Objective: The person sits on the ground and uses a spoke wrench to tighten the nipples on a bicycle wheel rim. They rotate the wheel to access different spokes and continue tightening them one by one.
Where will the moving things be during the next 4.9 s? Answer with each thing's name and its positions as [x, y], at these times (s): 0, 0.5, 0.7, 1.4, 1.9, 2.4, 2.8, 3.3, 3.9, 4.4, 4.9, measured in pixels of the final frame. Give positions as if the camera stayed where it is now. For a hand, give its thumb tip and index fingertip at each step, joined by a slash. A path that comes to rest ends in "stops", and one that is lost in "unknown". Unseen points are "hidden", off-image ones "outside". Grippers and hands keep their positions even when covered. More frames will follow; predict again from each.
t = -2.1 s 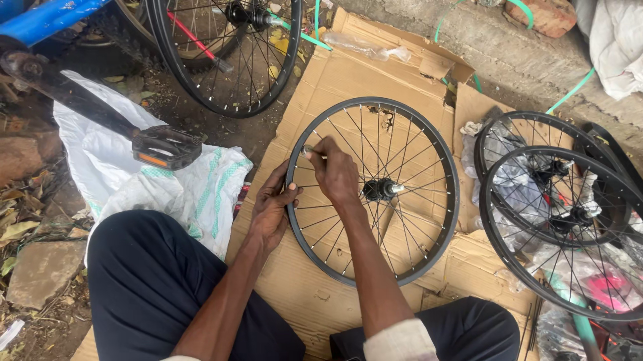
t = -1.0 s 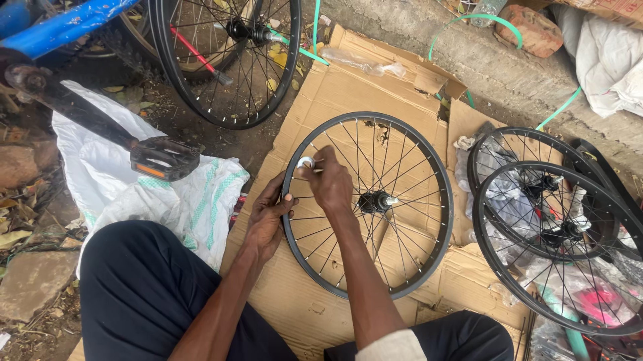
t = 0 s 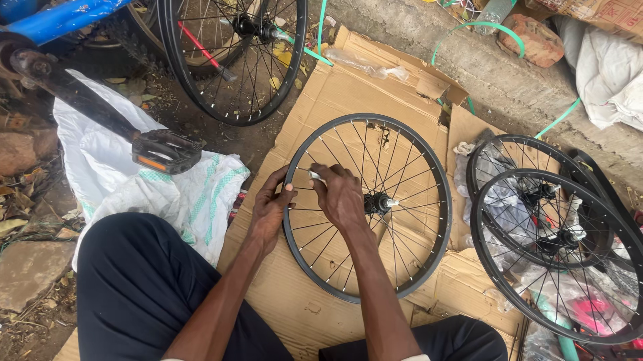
right hand: [312, 178]/[313, 164] [298, 180]/[314, 174] stops

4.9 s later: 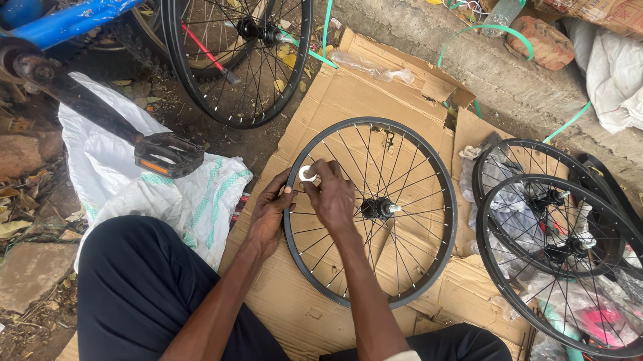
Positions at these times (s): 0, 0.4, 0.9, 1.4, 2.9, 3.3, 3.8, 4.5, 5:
small black spoked bicycle wheel: [370, 213] [370, 213] [370, 212] [369, 212] [387, 152] [387, 141] [385, 131] [353, 165] [330, 162]
round silver spoke wrench: [307, 173] [309, 175] [315, 169] [300, 183] [435, 225] [458, 177] [431, 146] [439, 263] [389, 254]
left hand: [294, 188]/[295, 171] [294, 189]/[296, 171] [293, 182]/[294, 173] [282, 179]/[292, 178] [397, 190]/[380, 124] [410, 180]/[387, 117] [400, 190]/[382, 130] [315, 139]/[309, 116] [271, 203]/[265, 193]
right hand: [305, 182]/[316, 172] [301, 183]/[314, 175] [309, 180]/[318, 167] [300, 188]/[303, 181] [453, 228]/[436, 217] [466, 173]/[471, 172] [452, 137]/[457, 147] [432, 255]/[430, 260] [379, 246]/[375, 251]

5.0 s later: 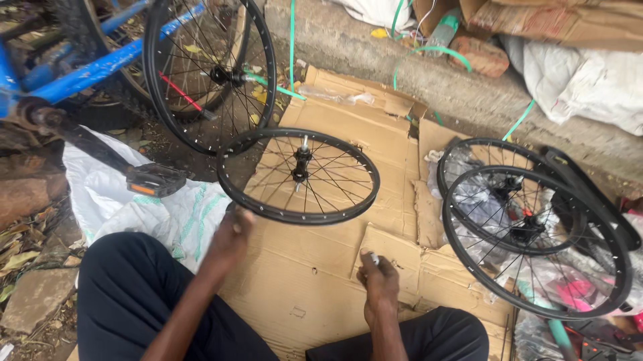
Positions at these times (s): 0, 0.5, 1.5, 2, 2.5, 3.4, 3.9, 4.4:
small black spoked bicycle wheel: [299, 175] [299, 175] [299, 175] [299, 175] [299, 175] [308, 190] stops
round silver spoke wrench: [374, 259] [336, 305] [311, 309] [300, 320] [317, 286] [287, 175] [277, 189] [275, 192]
left hand: [254, 220]/[251, 214] outside/[298, 353] outside [295, 360]/[291, 328] [269, 210]/[247, 207] [254, 201]/[245, 162] [233, 176]/[242, 177] [232, 174]/[232, 190]
right hand: [363, 253]/[362, 259] [333, 312]/[339, 307] [308, 318]/[318, 309] [296, 332]/[308, 325] [309, 289]/[316, 289] [282, 186]/[290, 166] [272, 198]/[278, 177] [271, 202]/[277, 179]

